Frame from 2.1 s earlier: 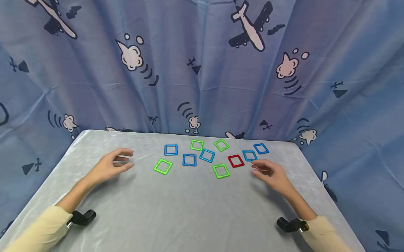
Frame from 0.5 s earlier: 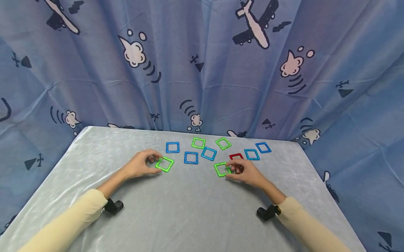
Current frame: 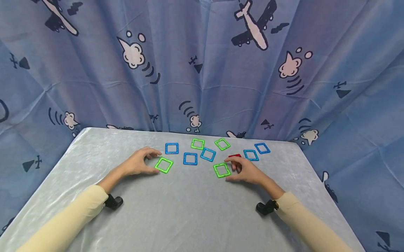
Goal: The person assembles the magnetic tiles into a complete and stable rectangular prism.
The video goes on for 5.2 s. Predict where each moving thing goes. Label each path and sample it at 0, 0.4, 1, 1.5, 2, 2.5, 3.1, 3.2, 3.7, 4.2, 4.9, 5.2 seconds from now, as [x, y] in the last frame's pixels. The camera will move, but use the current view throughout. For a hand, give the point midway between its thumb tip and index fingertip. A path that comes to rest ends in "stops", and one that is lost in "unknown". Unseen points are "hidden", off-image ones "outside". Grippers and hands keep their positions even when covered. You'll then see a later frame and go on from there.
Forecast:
green square magnetic tile: [164, 165] [164, 165] [164, 165] [164, 165] [163, 166] [159, 163] [162, 163] [164, 162] [168, 163] [172, 165] [178, 167] [180, 168]
green square magnetic tile: [222, 170] [222, 170] [222, 170] [222, 170] [221, 171] [225, 171] [223, 169] [221, 170] [217, 169] [214, 169] [208, 168] [204, 169]
left hand: [167, 162] [168, 163] [169, 163] [171, 164] [171, 165] [167, 162] [171, 162] [172, 162] [176, 163] [181, 165] [186, 167] [188, 168]
right hand: [231, 170] [230, 170] [229, 170] [229, 171] [229, 171] [233, 172] [231, 170] [229, 170] [226, 168] [223, 169] [218, 169] [214, 169]

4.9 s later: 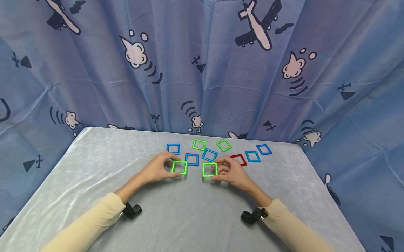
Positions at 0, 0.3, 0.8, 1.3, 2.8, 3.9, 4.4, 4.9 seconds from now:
green square magnetic tile: [179, 167] [181, 168] [185, 170] [186, 171] [187, 174] stops
green square magnetic tile: [210, 169] [206, 170] [200, 170] [201, 172] [202, 175] stops
left hand: [188, 167] [190, 169] [193, 169] [194, 170] [193, 172] [194, 157] stops
right hand: [220, 170] [216, 170] [210, 171] [210, 173] stops

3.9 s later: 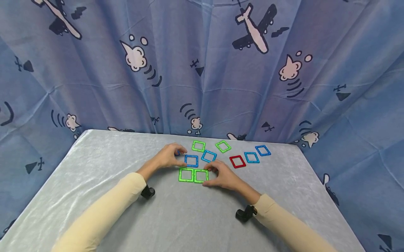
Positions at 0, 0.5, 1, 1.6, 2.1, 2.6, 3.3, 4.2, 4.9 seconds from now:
blue square magnetic tile: [191, 161] [191, 161] [191, 161] [189, 159] [179, 162] [174, 164] [172, 167] [169, 171] [171, 172]
left hand: [194, 159] [194, 159] [195, 161] [193, 158] [182, 161] [177, 164] [176, 167] [173, 171] [175, 171]

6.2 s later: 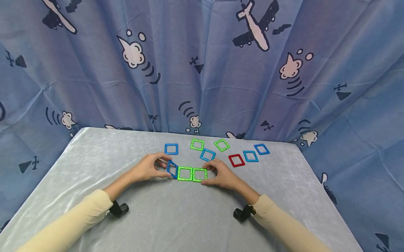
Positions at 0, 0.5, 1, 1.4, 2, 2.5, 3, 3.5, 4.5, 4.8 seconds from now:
right hand: [209, 176] [209, 176] [209, 176] [208, 176] [208, 175] [208, 175] [215, 168] [220, 162] [213, 158] [213, 157]

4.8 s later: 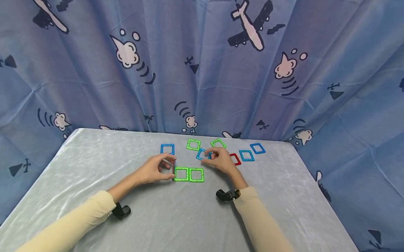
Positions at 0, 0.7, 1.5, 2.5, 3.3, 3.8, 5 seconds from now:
blue square magnetic tile: [204, 155] [204, 155] [208, 154] [210, 161] [199, 166] [191, 170] [185, 177]
right hand: [210, 157] [211, 160] [216, 158] [221, 159] [210, 165] [202, 167] [196, 173]

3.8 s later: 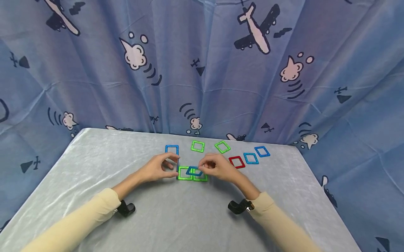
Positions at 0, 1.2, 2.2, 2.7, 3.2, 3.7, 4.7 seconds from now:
blue square magnetic tile: [195, 172] [189, 178] [185, 178] stops
right hand: [206, 169] [200, 174] [194, 174] [194, 174] [194, 174] [196, 173] [225, 166]

